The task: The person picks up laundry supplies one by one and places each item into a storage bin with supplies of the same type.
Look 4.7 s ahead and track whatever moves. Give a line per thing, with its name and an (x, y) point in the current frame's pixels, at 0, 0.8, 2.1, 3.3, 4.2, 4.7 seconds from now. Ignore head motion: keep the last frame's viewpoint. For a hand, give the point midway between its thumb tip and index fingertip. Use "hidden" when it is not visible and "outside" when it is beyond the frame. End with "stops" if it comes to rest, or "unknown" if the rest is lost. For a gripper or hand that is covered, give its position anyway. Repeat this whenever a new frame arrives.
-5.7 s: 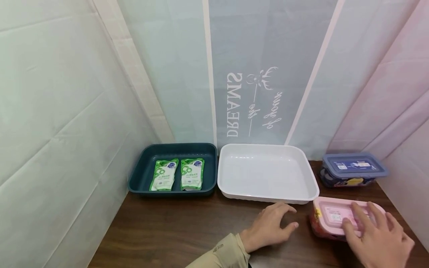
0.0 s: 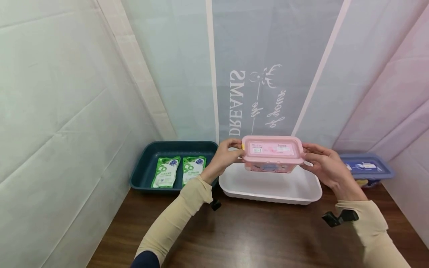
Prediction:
blue laundry pod box: (362, 170) (362, 170) (362, 170) (362, 170) (356, 173) (360, 182)
left hand: (248, 149) (247, 147) (247, 150) (248, 152) (263, 168) (283, 179)
right hand: (306, 150) (294, 148) (291, 151) (311, 149) (361, 167) (364, 176)

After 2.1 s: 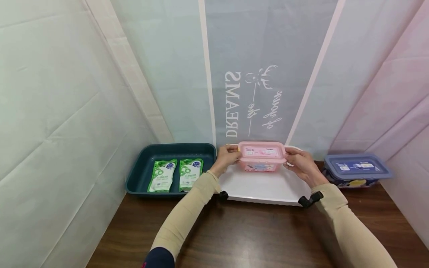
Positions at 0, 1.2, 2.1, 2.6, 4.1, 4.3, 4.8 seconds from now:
blue laundry pod box: (356, 170) (356, 170) (354, 173) (359, 182) (365, 211) (362, 215) (355, 217)
left hand: (244, 152) (245, 153) (260, 170) (280, 181) (315, 210) (319, 212) (320, 214)
right hand: (288, 152) (309, 150) (359, 166) (362, 176) (366, 208) (363, 210) (355, 214)

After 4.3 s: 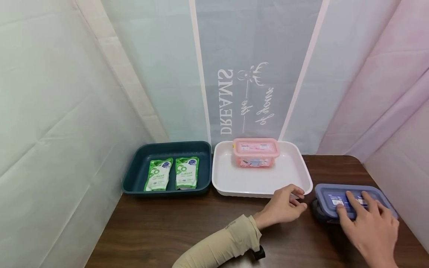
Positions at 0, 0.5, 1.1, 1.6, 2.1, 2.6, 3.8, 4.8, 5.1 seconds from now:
blue laundry pod box: (352, 204) (345, 207) (332, 210) (325, 212) (317, 214) (308, 216) (275, 218) (262, 214) (261, 207)
left hand: (311, 204) (312, 205) (306, 206) (302, 207) (295, 207) (283, 209) (250, 212) (236, 207) (234, 200)
right hand: (353, 200) (346, 204) (336, 207) (329, 211) (343, 211) (343, 210) (305, 215) (299, 212) (300, 205)

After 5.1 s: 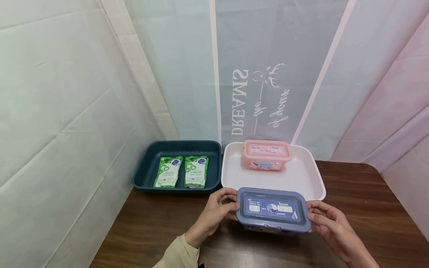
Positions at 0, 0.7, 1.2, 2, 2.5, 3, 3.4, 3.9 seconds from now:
blue laundry pod box: (272, 211) (274, 193) (277, 180) (274, 164) (273, 169) (271, 172) stops
left hand: (244, 203) (244, 184) (245, 171) (245, 158) (249, 162) (248, 166) stops
right hand: (313, 212) (318, 194) (321, 180) (316, 163) (308, 168) (302, 171) (299, 174) (298, 174)

